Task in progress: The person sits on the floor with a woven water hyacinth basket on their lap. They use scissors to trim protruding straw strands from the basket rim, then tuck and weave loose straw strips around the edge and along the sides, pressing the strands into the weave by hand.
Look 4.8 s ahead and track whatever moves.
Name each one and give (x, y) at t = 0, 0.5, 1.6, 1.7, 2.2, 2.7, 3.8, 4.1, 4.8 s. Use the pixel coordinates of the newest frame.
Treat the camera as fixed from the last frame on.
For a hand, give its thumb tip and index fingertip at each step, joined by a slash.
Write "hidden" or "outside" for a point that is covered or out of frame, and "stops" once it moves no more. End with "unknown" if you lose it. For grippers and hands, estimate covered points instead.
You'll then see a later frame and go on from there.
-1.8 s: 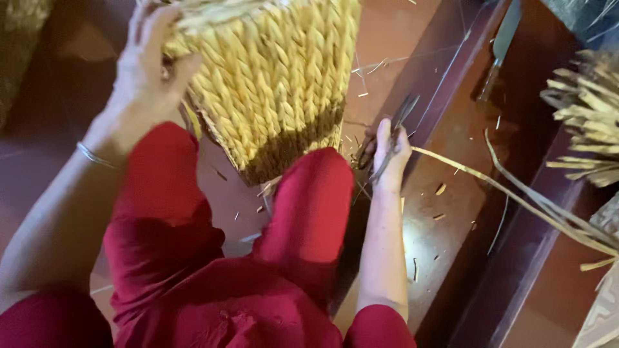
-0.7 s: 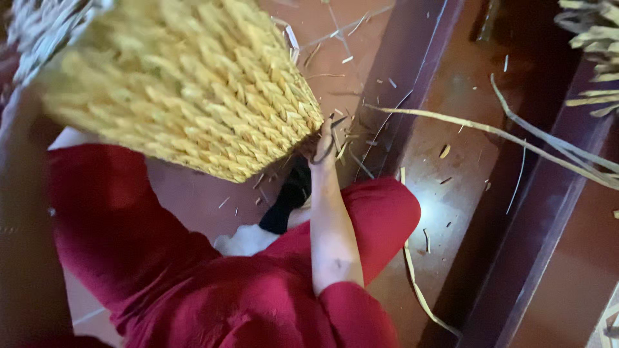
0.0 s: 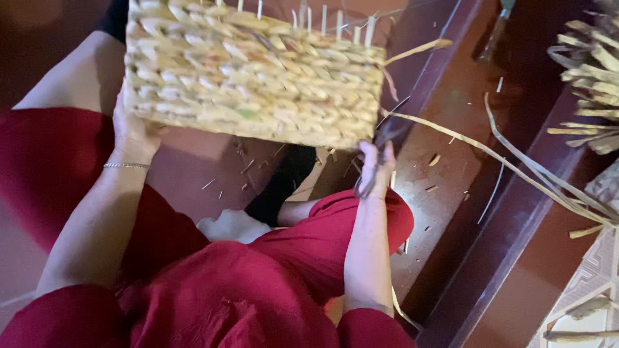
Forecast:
unfinished woven water hyacinth basket: (253, 77) (254, 91) (262, 103) (265, 103) (268, 104) (272, 103) (261, 93) (262, 93) (270, 86)
dark metal scissors: (372, 164) (396, 185) (289, 194) (290, 194) (287, 193) (314, 204) (316, 170) (316, 170) (327, 169)
left hand: (124, 82)/(149, 73) (209, 118)/(212, 111) (274, 148)/(275, 143) (279, 147)/(276, 144) (279, 146)/(277, 143) (284, 154)/(285, 151) (322, 118)/(324, 111) (323, 118)/(323, 111) (335, 112)/(333, 109)
right hand: (371, 144)/(381, 131) (390, 169)/(393, 161) (307, 180)/(271, 187) (308, 178)/(271, 185) (295, 179)/(269, 188) (331, 197)/(298, 190) (346, 156)/(300, 157) (342, 155)/(304, 159) (357, 150)/(313, 148)

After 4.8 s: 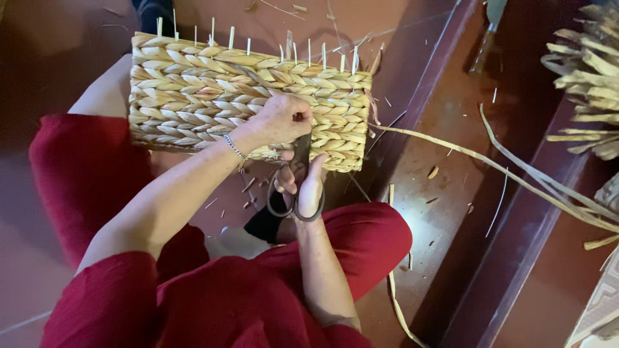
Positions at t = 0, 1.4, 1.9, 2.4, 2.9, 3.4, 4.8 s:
unfinished woven water hyacinth basket: (247, 102) (257, 93) (235, 109) (234, 110) (232, 110) (297, 103) (261, 77)
dark metal scissors: (299, 174) (313, 176) (362, 197) (357, 185) (345, 184) (370, 208) (312, 184)
left hand: (308, 123)/(306, 120) (194, 146)/(188, 118) (171, 157)/(165, 137) (226, 93)/(219, 67) (337, 66)/(331, 65) (163, 54)/(163, 55) (251, 155)/(261, 140)
right hand: (327, 156)/(285, 155) (298, 177)/(302, 163) (350, 186)/(366, 177) (365, 163)/(351, 173) (345, 159)/(340, 158) (367, 191)/(359, 180) (287, 193)/(315, 165)

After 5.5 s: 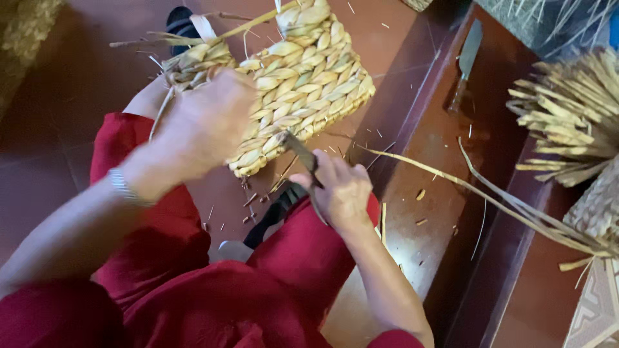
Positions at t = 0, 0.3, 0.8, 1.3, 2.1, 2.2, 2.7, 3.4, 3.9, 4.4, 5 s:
unfinished woven water hyacinth basket: (280, 87) (280, 87) (282, 74) (285, 65) (287, 65) (288, 63) (288, 86) (294, 93) (294, 95) (293, 98) (282, 119)
dark metal scissors: (311, 169) (334, 146) (320, 123) (280, 91) (275, 90) (275, 90) (325, 67) (312, 67) (352, 31) (333, 30) (335, 88)
left hand: (249, 113)/(251, 102) (142, 72)/(148, 67) (215, 79)/(216, 49) (221, 41)/(216, 32) (233, 41)/(225, 36) (227, 33)/(222, 31) (263, 10)/(251, 2) (268, 26)/(277, 27) outside outside (304, 16)/(292, 14)
right hand: (292, 175)/(316, 154) (324, 164)/(339, 124) (302, 137)/(312, 85) (270, 105)/(269, 52) (264, 98)/(265, 46) (259, 98)/(266, 46) (298, 78)/(306, 30) (284, 64)/(297, 36) (326, 50)/outside (314, 43)/outside (311, 106)/(341, 38)

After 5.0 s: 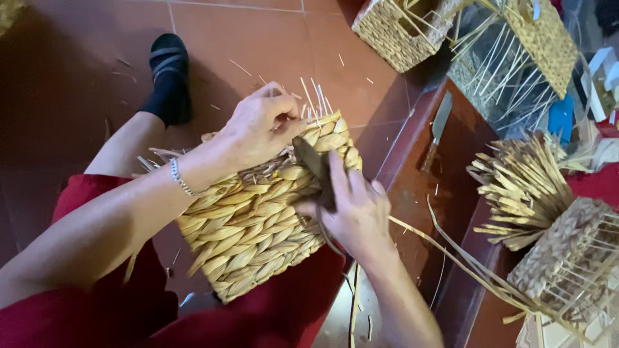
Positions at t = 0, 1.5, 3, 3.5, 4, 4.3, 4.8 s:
unfinished woven water hyacinth basket: (266, 208) (219, 266) hidden hidden (283, 200) (278, 251) (256, 272)
dark metal scissors: (319, 174) outside outside stops
long flat straw strip: hidden hidden hidden (502, 247) (512, 254) (457, 279) outside
left hand: (302, 124)/(291, 119) (219, 276)/(218, 266) unknown
right hand: (300, 208)/(336, 153) outside (466, 309)/(475, 317) (474, 239)/(490, 233) (464, 242)/(467, 243) (390, 273)/(398, 265) (345, 336)/(361, 326)

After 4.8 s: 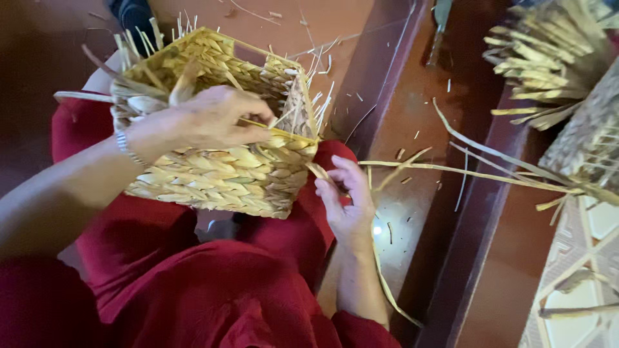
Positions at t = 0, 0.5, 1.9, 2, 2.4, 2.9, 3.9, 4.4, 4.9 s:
long flat straw strip: (372, 186) (336, 198) (282, 129) (277, 126) (285, 136) (295, 157) (303, 147) (306, 176) (315, 193)
left hand: (269, 137)/(267, 126) (276, 117)/(276, 114) (237, 101)/(240, 98) (213, 82)/(216, 74) (253, 132)/(247, 126) (218, 138)/(229, 121) (288, 138)/(288, 130) (279, 158)/(282, 151) (286, 131)/(290, 128)
right hand: (324, 179)/(336, 163) (292, 145)/(297, 131) (301, 162)/(310, 143) (305, 157)/(308, 141) (296, 148)/(296, 136) (296, 175)/(304, 167) (292, 162)/(295, 158) (312, 154)/(324, 158) (326, 172)/(332, 164)

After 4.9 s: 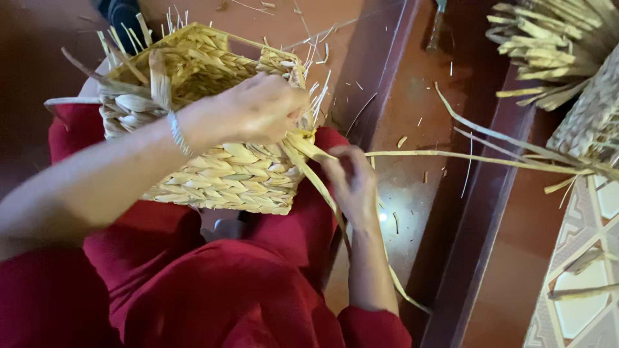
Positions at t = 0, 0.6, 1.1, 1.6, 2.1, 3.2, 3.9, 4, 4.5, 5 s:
unfinished woven water hyacinth basket: (208, 124) (207, 123) (209, 116) (216, 114) (224, 114) (239, 115) (227, 113) (229, 113) (222, 115) (227, 111)
long flat straw strip: (317, 184) (366, 189) (312, 117) (305, 134) (296, 163) (295, 138) (288, 136) (282, 127) (281, 114) (359, 168)
left hand: (285, 120)/(288, 117) (293, 136)/(291, 131) (287, 144)/(289, 136) (289, 127)/(300, 129) (277, 138)/(281, 142) (270, 106)/(270, 111) (281, 148)/(279, 148) (285, 148)/(281, 148) (285, 140)/(284, 132) (263, 151)/(277, 121)
right hand: (328, 161)/(334, 153) (434, 210)/(439, 206) (300, 160)/(304, 149) (290, 165)/(298, 153) (284, 173)/(299, 160) (308, 162)/(309, 143) (304, 151)/(304, 146) (302, 151)/(304, 145) (305, 148)/(311, 149) (422, 191)/(425, 197)

